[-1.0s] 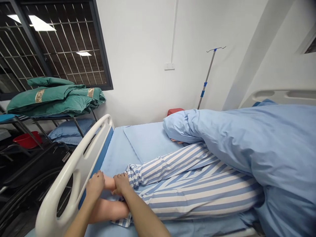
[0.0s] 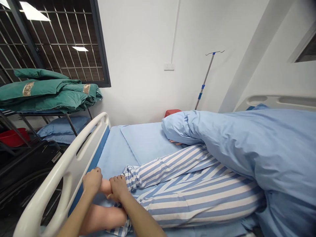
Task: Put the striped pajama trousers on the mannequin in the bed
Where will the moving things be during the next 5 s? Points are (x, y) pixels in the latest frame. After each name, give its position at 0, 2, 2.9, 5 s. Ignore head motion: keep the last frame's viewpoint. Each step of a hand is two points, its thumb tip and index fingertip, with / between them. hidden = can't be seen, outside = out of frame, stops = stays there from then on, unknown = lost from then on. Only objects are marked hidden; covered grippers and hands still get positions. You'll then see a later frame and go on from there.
mannequin foot: (100, 218) (100, 218) (100, 218) (94, 221)
left hand: (97, 173)/(97, 173) (97, 176)/(92, 181) (99, 173)/(100, 173) (84, 201)/(81, 201)
right hand: (106, 200)/(111, 182) (108, 200)/(111, 184) (107, 200)/(111, 184) (106, 232)/(111, 207)

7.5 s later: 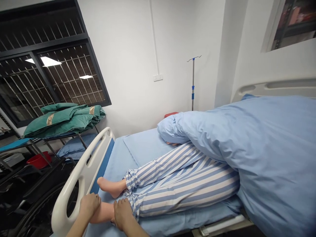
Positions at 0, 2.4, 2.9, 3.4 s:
mannequin foot: (112, 187) (105, 184) stops
right hand: (111, 221)/(115, 203) (114, 201)/(113, 181) stops

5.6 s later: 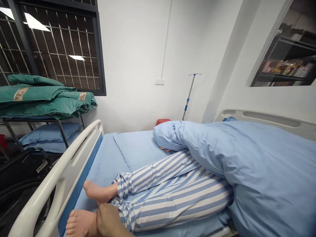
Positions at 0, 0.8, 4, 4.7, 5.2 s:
left hand: (76, 219)/(79, 212) (71, 219)/(72, 215) (108, 216)/(104, 209) (108, 196)/(109, 187) (117, 189)/(116, 187)
right hand: (100, 213)/(99, 215) (100, 213)/(100, 214) (154, 194)/(152, 192) (155, 194)/(152, 194) (156, 194)/(153, 195)

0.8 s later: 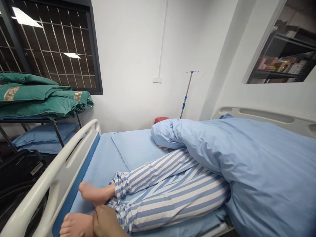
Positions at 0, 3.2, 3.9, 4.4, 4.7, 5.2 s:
left hand: (65, 224)/(66, 219) (103, 219)/(99, 211) (104, 198)/(105, 188) (113, 190)/(112, 188) (122, 171)/(121, 178) (118, 177)/(118, 181)
right hand: (96, 216)/(96, 217) (151, 193)/(149, 192) (152, 194)/(150, 194) (153, 194)/(150, 195) (152, 195)/(150, 195) (145, 191)/(144, 193)

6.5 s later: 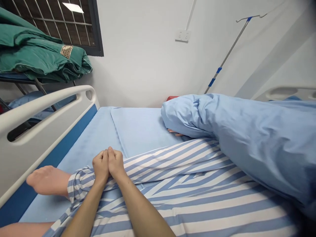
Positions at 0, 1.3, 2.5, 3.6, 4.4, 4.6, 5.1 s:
left hand: (108, 149)/(108, 158) (120, 143)/(119, 151) (129, 148)/(128, 156) (136, 143)/(138, 151) (144, 143)/(144, 151) (147, 134)/(149, 141) (149, 140)/(151, 147)
right hand: (111, 145)/(110, 157) (124, 143)/(124, 155) (133, 143)/(132, 154) (140, 138)/(141, 147) (148, 139)/(147, 149) (151, 137)/(151, 145) (154, 136)/(154, 145)

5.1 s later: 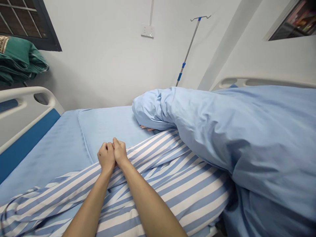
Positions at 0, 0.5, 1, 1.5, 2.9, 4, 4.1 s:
left hand: (110, 144)/(112, 151) (112, 144)/(113, 152) (119, 143)/(118, 150) (122, 141)/(124, 146) (134, 129)/(135, 134) (138, 135)/(139, 142) (139, 136)/(140, 142)
right hand: (114, 139)/(116, 148) (114, 137)/(117, 148) (122, 135)/(123, 146) (126, 134)/(128, 142) (139, 130)/(139, 140) (142, 131)/(146, 139) (143, 130)/(146, 139)

